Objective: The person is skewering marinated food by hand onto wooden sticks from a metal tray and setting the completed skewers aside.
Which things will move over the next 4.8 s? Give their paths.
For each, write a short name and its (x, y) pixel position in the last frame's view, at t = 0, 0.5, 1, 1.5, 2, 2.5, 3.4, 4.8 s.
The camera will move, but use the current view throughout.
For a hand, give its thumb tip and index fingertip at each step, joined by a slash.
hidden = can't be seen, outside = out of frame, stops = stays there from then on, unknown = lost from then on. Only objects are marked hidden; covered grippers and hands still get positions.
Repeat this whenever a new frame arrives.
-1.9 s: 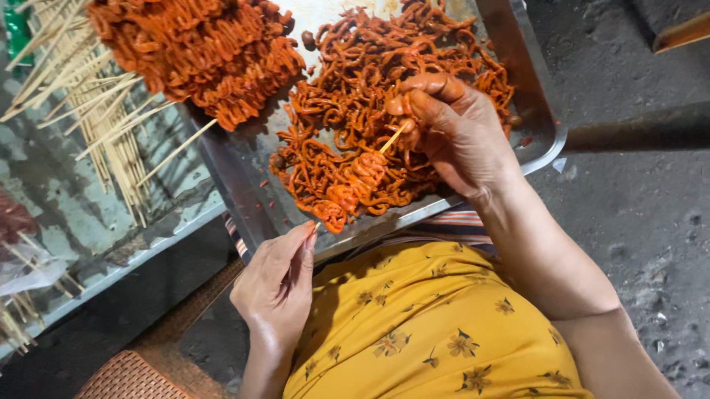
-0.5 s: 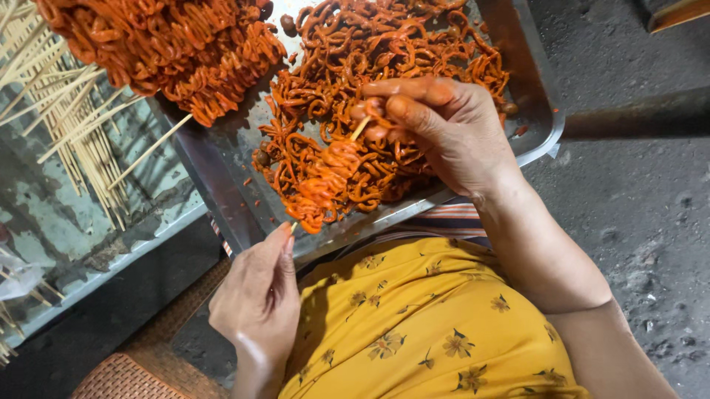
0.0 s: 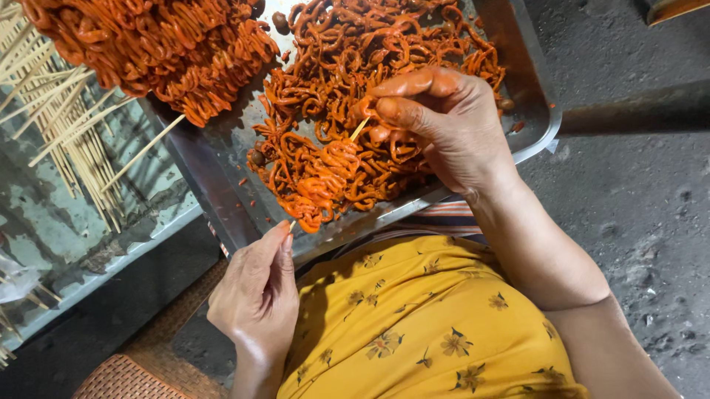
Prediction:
wooden skewer loaded with marinated intestines: (327, 177) (324, 176) (316, 170) (341, 178) (341, 177) (336, 176) (339, 178) (345, 175)
right hand: (394, 107)/(393, 93) (382, 121)/(375, 107) (405, 131)/(399, 115) (423, 98)/(420, 83) (414, 109)/(410, 90) (414, 112)/(404, 101) (408, 121)/(395, 125) (434, 107)/(429, 98)

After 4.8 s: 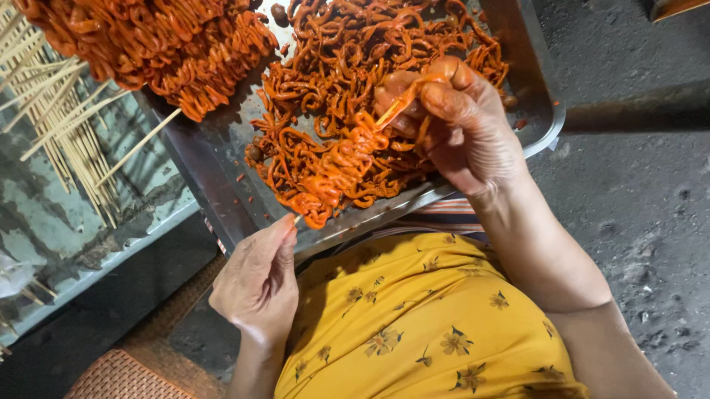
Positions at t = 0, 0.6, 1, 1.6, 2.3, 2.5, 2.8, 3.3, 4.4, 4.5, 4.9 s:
wooden skewer loaded with marinated intestines: (345, 164) (348, 164) (335, 157) (343, 156) (337, 147) (333, 146) (345, 154) (341, 150) (341, 155) (341, 150) (341, 147)
right hand: (438, 93)/(433, 83) (416, 108)/(415, 91) (420, 91)/(409, 88) (415, 100)/(404, 92) (404, 96)/(395, 89) (414, 88)/(396, 80) (400, 77)/(390, 63) (407, 91)/(401, 76) (422, 66)/(385, 63) (416, 75)/(386, 66) (405, 91)/(401, 76)

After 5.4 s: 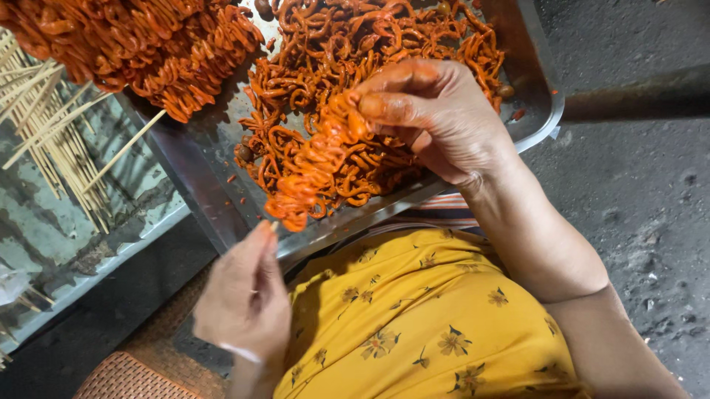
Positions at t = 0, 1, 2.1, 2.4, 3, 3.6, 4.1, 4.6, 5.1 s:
wooden skewer loaded with marinated intestines: (319, 157) (324, 147) (327, 140) (330, 141) (334, 134) (346, 126) (222, 72) outside outside
left hand: (270, 235)/(260, 225) (276, 227)/(266, 219) (286, 217)/(277, 206) (291, 217)/(284, 204) (289, 216)/(282, 204) (298, 215)/(288, 204) (168, 204)/(163, 182) outside outside
right hand: (378, 102)/(373, 87) (382, 89)/(370, 71) (355, 112)/(343, 70) (353, 111)/(345, 77) (336, 146)/(326, 114) (317, 189)/(306, 149) (371, 170)/(365, 145) (384, 176)/(375, 152) (381, 167)/(374, 150)

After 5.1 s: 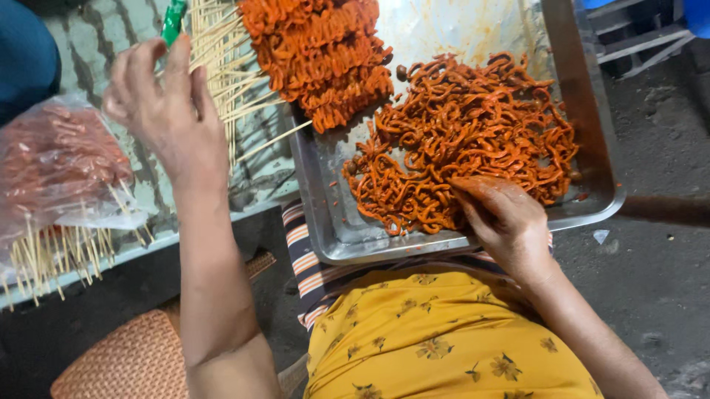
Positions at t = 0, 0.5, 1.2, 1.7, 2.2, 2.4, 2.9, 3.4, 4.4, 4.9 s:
thin wooden skewer: hidden hidden hidden (185, 208) (272, 134) (283, 135) (305, 138) (305, 137) (291, 131) (302, 128)
left hand: (200, 76)/(187, 43) (209, 148)/(205, 141) (189, 147)/(191, 136) (173, 200)/(175, 192) (307, 213)/(305, 208) (310, 215)/(310, 201) (317, 214)/(320, 200) (315, 213)/(319, 201) stops
right hand: (463, 199)/(465, 183) (466, 185)/(467, 175) (487, 195)/(485, 179) (575, 156)/(585, 143) (522, 172)/(528, 160) (503, 176)/(513, 165) (453, 190)/(462, 179) (465, 185)/(470, 174) (514, 163)/(514, 151) (549, 193)/(549, 171)

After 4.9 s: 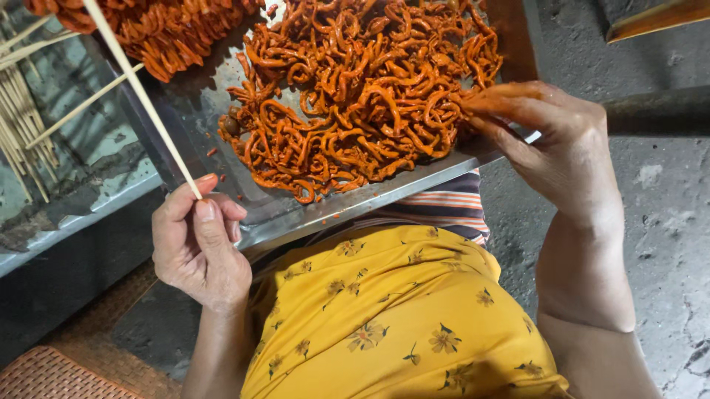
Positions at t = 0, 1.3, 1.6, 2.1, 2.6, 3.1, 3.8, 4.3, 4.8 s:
thin wooden skewer: (141, 95) (122, 88) (216, 91) (357, 139) (338, 147) (338, 146) (330, 148) (329, 150) (339, 144)
orange marinated intestine strand: hidden (461, 103) (481, 100) (373, 106) (389, 103) (390, 102) (391, 105) (389, 107) (396, 104)
left hand: (202, 202)/(206, 188) (200, 205)/(202, 186) (222, 200)/(223, 183) (278, 227)/(286, 199) (269, 233)/(281, 200) (269, 234)/(281, 199) (260, 238)/(275, 199) (258, 229)/(270, 195) (292, 203)/(290, 179)
right hand: (474, 119)/(470, 93) (494, 99)/(487, 75) (523, 80)/(535, 62) (400, 94)/(386, 75) (403, 79)/(384, 67) (403, 79)/(386, 67) (403, 88)/(392, 71) (407, 92)/(399, 88) (406, 87)/(400, 80)

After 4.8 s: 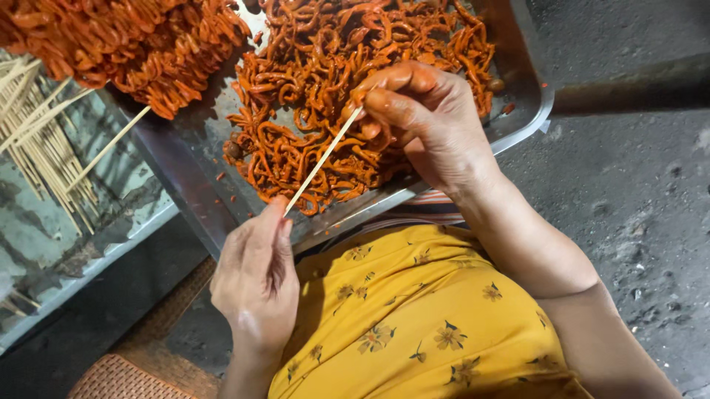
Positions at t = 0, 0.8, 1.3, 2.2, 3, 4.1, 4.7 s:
orange marinated intestine strand: (372, 115) (373, 116) (366, 116) (366, 114) (372, 122) (356, 123) (352, 116)
left hand: (284, 219)/(277, 199) (270, 230)/(258, 217) (273, 229)/(264, 217) (268, 229)/(259, 214) (270, 230)/(262, 214) (277, 235)/(268, 222) (275, 233)/(270, 219)
right hand: (379, 97)/(374, 90) (421, 96)/(422, 87) (393, 106)/(385, 94) (395, 97)/(381, 88) (393, 106)/(382, 99) (403, 92)/(374, 106) (384, 112)/(362, 89)

